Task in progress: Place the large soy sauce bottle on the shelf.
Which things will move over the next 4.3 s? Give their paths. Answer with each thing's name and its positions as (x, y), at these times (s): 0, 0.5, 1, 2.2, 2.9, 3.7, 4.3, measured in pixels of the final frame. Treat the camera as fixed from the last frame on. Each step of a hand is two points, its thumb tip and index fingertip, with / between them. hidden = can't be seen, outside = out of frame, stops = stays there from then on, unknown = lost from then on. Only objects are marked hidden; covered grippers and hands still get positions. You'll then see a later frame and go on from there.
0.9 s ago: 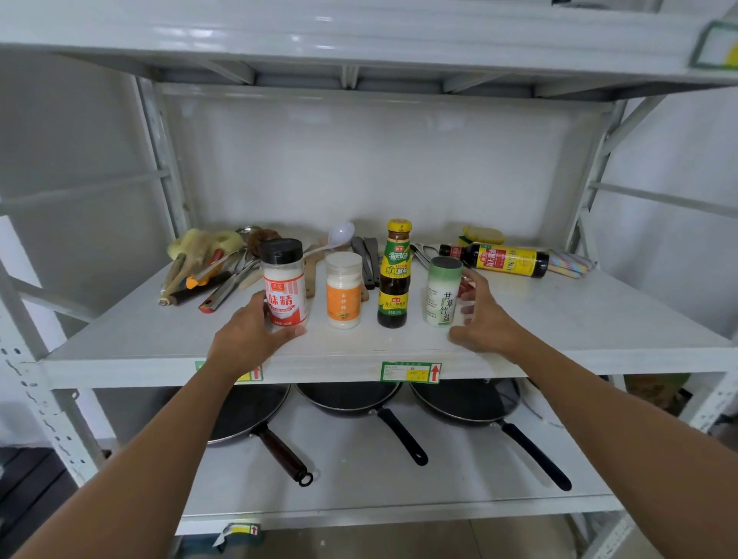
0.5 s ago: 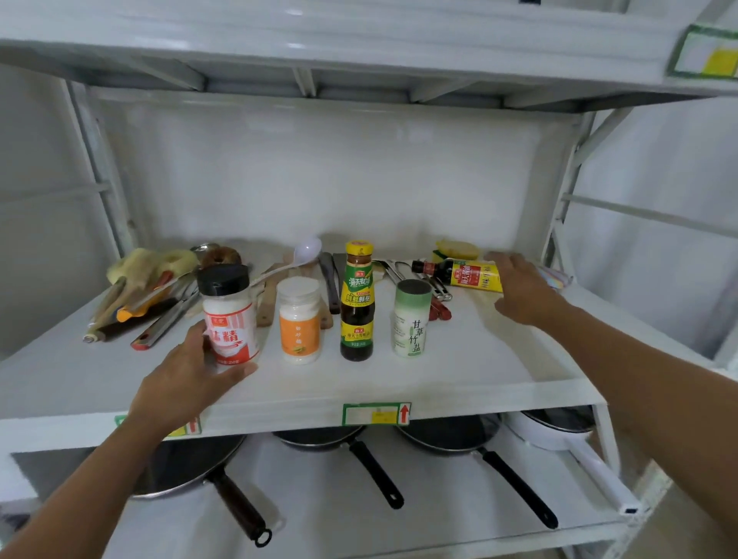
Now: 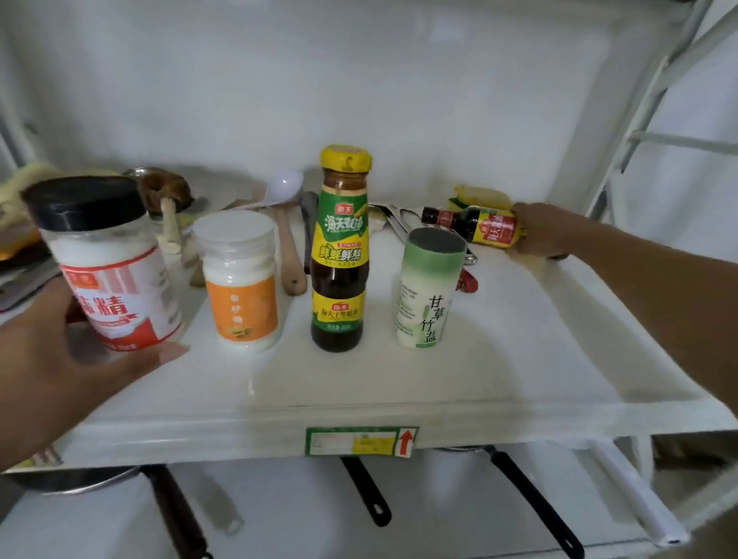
large soy sauce bottle with yellow and red label: (490, 227) (536, 197) (570, 241) (548, 235) stops
right hand: (510, 250)/(515, 224) (522, 234)/(552, 221) (527, 281)/(566, 251) (494, 332)/(516, 283) (494, 334)/(510, 291) (494, 337)/(508, 294) (498, 342)/(505, 297)

